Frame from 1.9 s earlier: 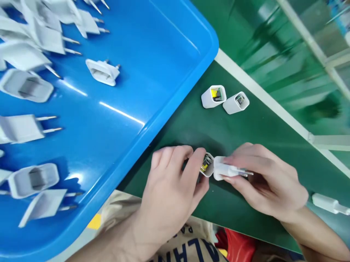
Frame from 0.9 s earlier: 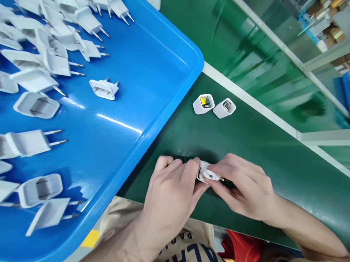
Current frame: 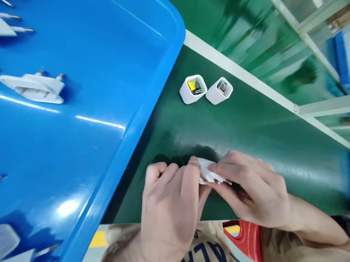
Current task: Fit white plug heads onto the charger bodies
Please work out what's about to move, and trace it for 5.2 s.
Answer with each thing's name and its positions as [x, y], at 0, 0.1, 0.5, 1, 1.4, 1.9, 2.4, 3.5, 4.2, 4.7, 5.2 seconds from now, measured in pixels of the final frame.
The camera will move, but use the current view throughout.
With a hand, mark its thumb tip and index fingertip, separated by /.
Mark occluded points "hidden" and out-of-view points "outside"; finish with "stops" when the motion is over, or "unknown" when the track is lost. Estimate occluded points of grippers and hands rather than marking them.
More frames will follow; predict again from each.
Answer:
white charger body: [200, 172] [197, 171] [206, 181] [284, 188] [230, 172] [225, 165] [269, 162] [345, 159] stops
white two-pin plug head: [211, 173] [208, 173] [230, 195] [314, 198] [244, 178] [239, 170] [291, 168] outside stops
white charger body: hidden hidden outside outside outside outside outside [226, 110] [190, 187] [197, 181] [197, 179]
white two-pin plug head: [36, 87] [36, 87] [36, 87] [36, 87] [36, 87] [36, 87] [36, 87] [36, 87] [31, 101] [225, 171] [215, 182]
left hand: [207, 171]/[200, 165] [207, 172]/[200, 166] [208, 172]/[199, 170] [233, 184]/[222, 149] [215, 177]/[220, 168] [214, 179]/[220, 165] [222, 179]/[216, 155] [200, 175]/[199, 149] [192, 177]/[194, 171] [192, 176]/[199, 170] [192, 174]/[199, 167]
right hand: [213, 180]/[208, 176] [212, 183]/[208, 178] [209, 181]/[215, 185] [261, 172]/[255, 167] [239, 182]/[232, 174] [237, 183]/[227, 172] [258, 158]/[249, 154] [222, 114]/[226, 97] [48, 118]/[9, 98] [220, 180]/[200, 171] [204, 185]/[187, 166]

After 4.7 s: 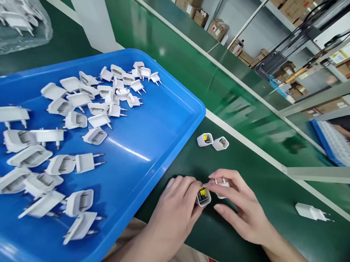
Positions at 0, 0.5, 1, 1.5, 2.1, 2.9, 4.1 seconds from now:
white charger body: [203, 196] [200, 195] [199, 197] [198, 201] [196, 200] [309, 214] [309, 214]
white two-pin plug head: [221, 188] [213, 195] [209, 196] [209, 195] [208, 197] [322, 219] [322, 219]
white two-pin plug head: [79, 202] [79, 202] [79, 202] [79, 202] [79, 202] hidden [143, 160]
left hand: [197, 199]/[204, 193] [198, 196]/[205, 190] [202, 197]/[205, 188] [201, 196]/[205, 188] [202, 197]/[207, 188] [203, 198]/[204, 183] unknown
right hand: [218, 199]/[207, 186] [208, 200]/[199, 182] [212, 198]/[207, 192] [212, 198]/[206, 192] [209, 194]/[206, 194] [260, 160]/[270, 146] [164, 165]/[159, 164]

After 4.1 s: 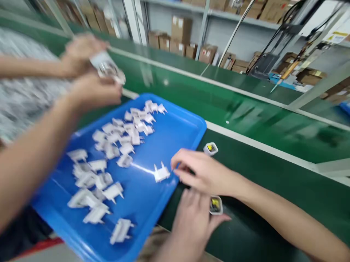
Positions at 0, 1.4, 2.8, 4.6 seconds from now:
white two-pin plug head: [161, 173] [223, 199] [223, 199] hidden
right hand: [177, 175]/[173, 173] [229, 203]/[218, 194] [227, 201]/[225, 210] [293, 173]/[307, 156]

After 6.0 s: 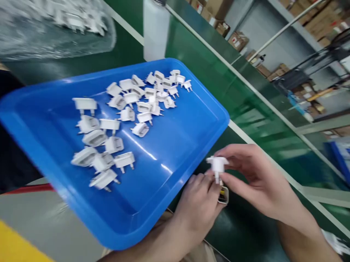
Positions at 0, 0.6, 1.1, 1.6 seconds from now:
white two-pin plug head: [217, 164] [259, 188] [239, 192] [230, 192]
right hand: [218, 175]/[214, 161] [253, 189]/[256, 182] [244, 191]/[235, 189] [233, 192]/[230, 191]

